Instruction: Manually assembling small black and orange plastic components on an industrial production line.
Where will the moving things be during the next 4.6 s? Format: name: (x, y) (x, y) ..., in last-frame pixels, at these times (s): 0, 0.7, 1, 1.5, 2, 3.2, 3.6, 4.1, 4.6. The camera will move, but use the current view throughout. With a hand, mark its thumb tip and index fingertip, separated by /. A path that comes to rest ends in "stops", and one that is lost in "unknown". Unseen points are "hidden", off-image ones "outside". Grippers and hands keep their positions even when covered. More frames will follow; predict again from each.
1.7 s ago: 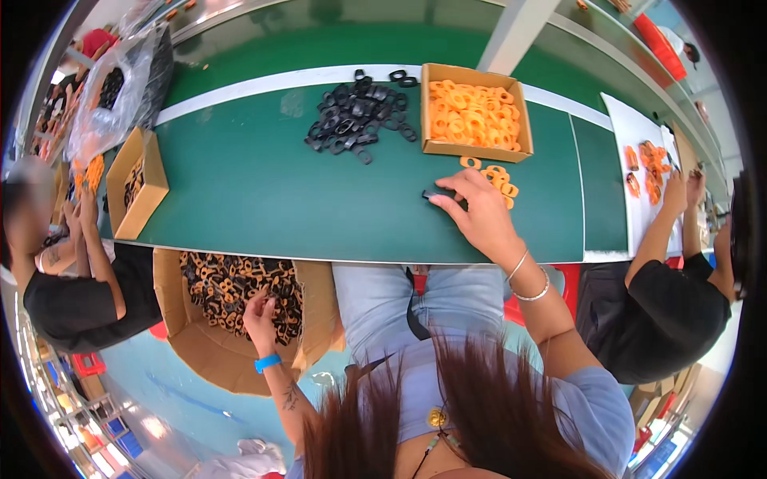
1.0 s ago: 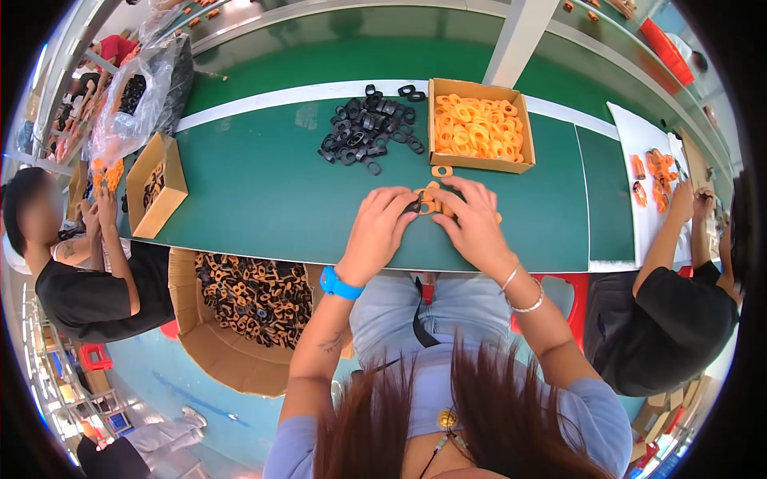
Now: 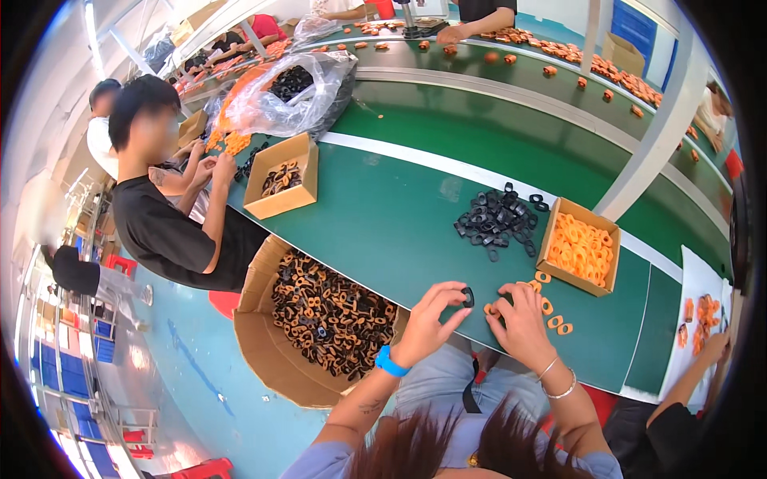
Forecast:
black oval plastic shell: (467, 297) (486, 314) (531, 314) (532, 331) (520, 326) (492, 312) (487, 310) stops
left hand: (467, 311)/(464, 299) (487, 328)/(486, 314) (496, 327)/(498, 309) (488, 321)/(493, 314) (477, 320)/(480, 302) (477, 328)/(477, 314) stops
right hand: (493, 316)/(500, 312) (498, 308)/(500, 301) (522, 319)/(523, 312) (528, 336)/(533, 326) (522, 333)/(526, 324) (494, 324)/(496, 310) stops

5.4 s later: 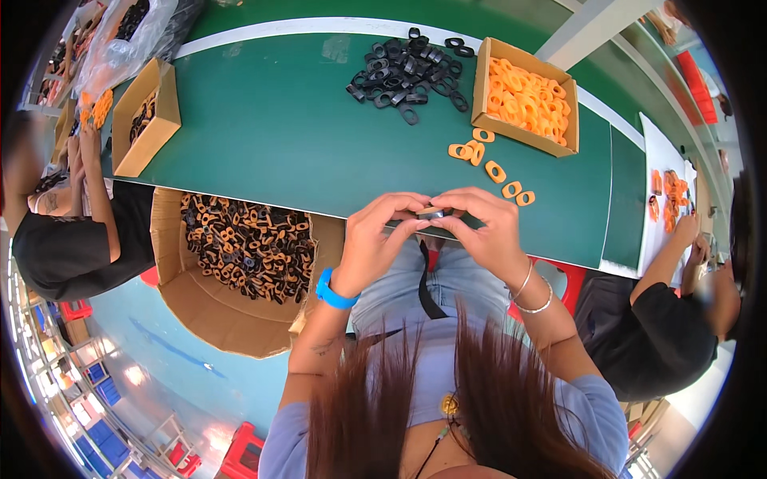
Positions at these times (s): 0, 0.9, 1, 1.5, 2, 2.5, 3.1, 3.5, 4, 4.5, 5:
black oval plastic shell: (436, 214) (379, 171) stops
black oval plastic shell: hidden (411, 117) (411, 117) (435, 158) (448, 182) (472, 196) (438, 193) (435, 194) (441, 208) (438, 215) (329, 177)
orange oval plastic insert: (495, 171) (454, 186) (461, 202) (451, 198) (444, 197) (438, 195) (439, 198) (439, 200) (440, 202) (433, 213) (332, 171)
left hand: (422, 222)/(420, 207) (371, 158)/(376, 143) (386, 142)/(393, 126) (423, 167)/(423, 159) (429, 195)/(423, 178) (432, 208)/(434, 188) (425, 214)/(423, 196) (424, 214)/(418, 197) (427, 211)/(425, 197) (424, 218)/(426, 204) (319, 175)/(317, 165)
right hand: (439, 218)/(437, 200) (463, 189)/(461, 183) (468, 200)/(467, 196) (455, 207)/(457, 195) (456, 195)/(450, 177) (476, 211)/(477, 199) (446, 206)/(447, 199) (446, 205)/(448, 200) (448, 212)/(453, 199) (447, 215)/(447, 204) (476, 161)/(476, 147)

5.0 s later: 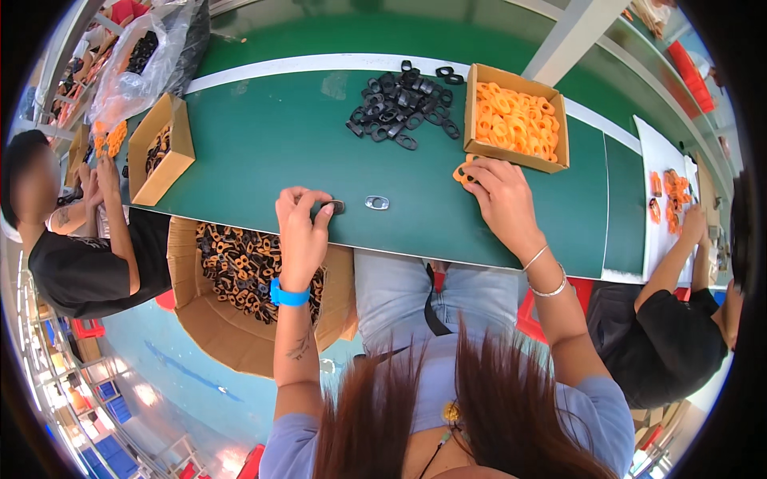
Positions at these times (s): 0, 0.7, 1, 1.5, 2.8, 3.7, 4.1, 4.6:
cardboard box of orange parts: (516, 119) (516, 119) (516, 119) (516, 119) (516, 119) (466, 82) (296, 94) (308, 94)
black oval plastic shell: (406, 143) (406, 141) (432, 197) (426, 208) (297, 206) stops
orange oval plastic insert: (463, 175) (431, 208) (430, 207) hidden hidden hidden hidden hidden
orange oval plastic insert: hidden hidden hidden hidden (451, 173) (411, 196) stops
left hand: (325, 205)/(323, 196) (381, 217)/(371, 190) (430, 224)/(417, 193) (427, 225)/(414, 199) (444, 180)/(446, 171) (355, 201)/(337, 172) (299, 151)/(285, 127) (322, 148)/(314, 135)
right hand: (472, 184)/(470, 170) (415, 147)/(418, 135) (446, 205)/(442, 191) (442, 219)/(437, 210) (480, 211)/(483, 193) (498, 135)/(498, 129) (339, 102)/(333, 100) (396, 145)/(377, 127)

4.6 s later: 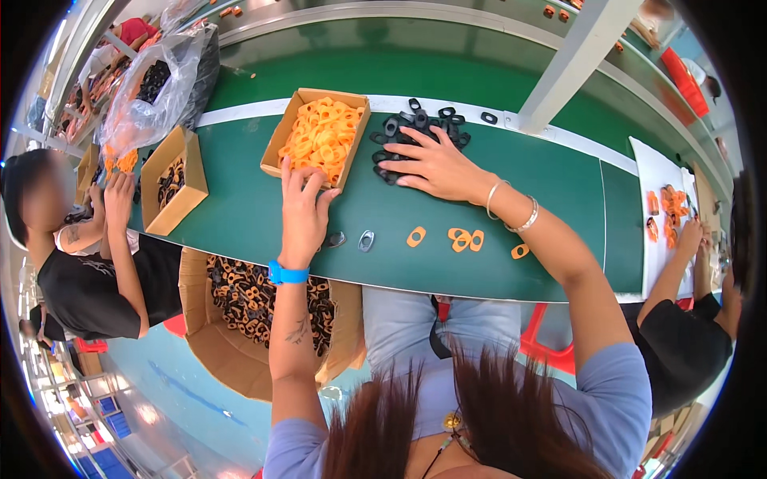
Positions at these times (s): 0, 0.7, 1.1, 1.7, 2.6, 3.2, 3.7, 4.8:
cardboard box of orange parts: (318, 138) (329, 138) (337, 146) (347, 149) stops
pile of black plastic parts: (419, 144) (470, 161) stops
black oval plastic shell: hidden hidden hidden (464, 237) (456, 277) (438, 263) (430, 264) (431, 261)
orange oval plastic insert: (416, 237) (416, 237) (416, 237) (421, 246) (430, 262) (429, 263) hidden hidden
left hand: (331, 190)/(324, 178) (348, 191)/(336, 182) (355, 202)/(346, 192) (419, 256)/(417, 240) (424, 272)/(420, 255) (424, 277)/(419, 262) (422, 280)/(418, 267) (430, 272)/(421, 254)
right hand: (402, 187)/(383, 169) (411, 122)/(408, 102) (473, 124)/(468, 116) (470, 238)/(463, 220) (467, 285)/(467, 272) (452, 270)/(449, 261) (442, 273)/(438, 264) (446, 271)/(438, 262)

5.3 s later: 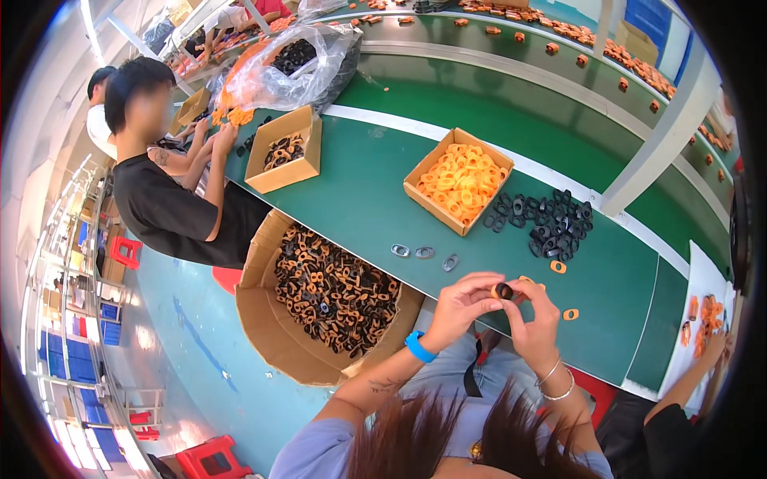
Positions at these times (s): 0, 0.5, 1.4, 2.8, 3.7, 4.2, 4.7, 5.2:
black oval plastic shell: (506, 291) (495, 319) (489, 334) (472, 302) hidden hidden (391, 226) (391, 226)
black oval plastic shell: hidden hidden hidden hidden (502, 233) (518, 297) (515, 301) (521, 308)
orange oval plastic insert: (497, 291) hidden hidden (475, 298) hidden hidden hidden hidden
orange oval plastic insert: hidden hidden hidden hidden hidden (453, 192) (490, 288) (481, 283)
orange oval plastic insert: hidden hidden hidden hidden hidden (602, 276) (601, 277) (512, 300)
left hand: (495, 302)/(498, 277) (483, 316)/(494, 300) (482, 330)/(492, 317) (467, 309)/(469, 290) (445, 208)/(444, 196) (457, 198)/(455, 188) (482, 299)/(482, 287) (470, 293)/(474, 279)
right hand: (505, 302)/(507, 288) (495, 327)/(492, 300) (484, 347)/(486, 322) (483, 304)/(486, 290) (498, 239)/(503, 228) (524, 297)/(527, 290) (597, 280)/(603, 272) (499, 312)/(503, 303)

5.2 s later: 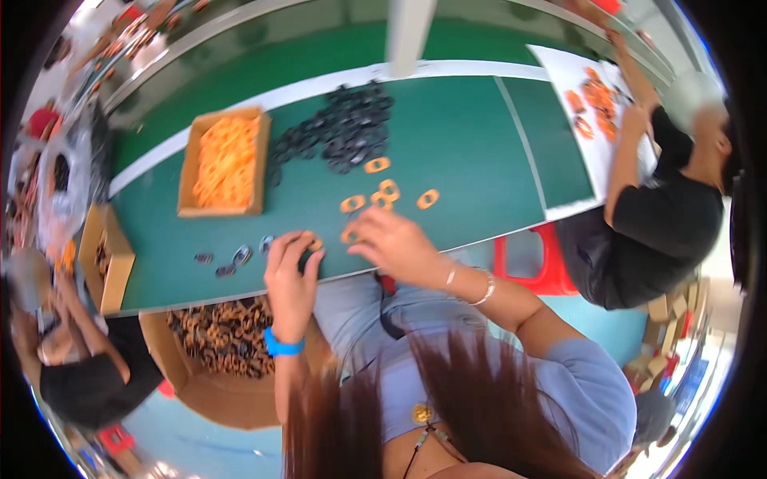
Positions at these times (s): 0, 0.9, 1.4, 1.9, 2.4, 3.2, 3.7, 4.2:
black oval plastic shell: (377, 229) (398, 232) (368, 233) (360, 233) (361, 232) (361, 231) (367, 238) (357, 235)
left hand: (318, 253)/(309, 239) (359, 246)/(353, 228) (355, 256)/(344, 244) (357, 256)/(348, 241) (359, 255)/(350, 243) (361, 252)/(350, 239) (358, 251)/(355, 239) (371, 254)/(362, 237)
right hand: (355, 250)/(354, 239) (403, 223)/(404, 213) (376, 243)/(367, 228) (368, 242)/(360, 227) (368, 242)/(359, 227) (370, 239)/(360, 227) (387, 224)/(368, 201) (385, 204)/(373, 196)

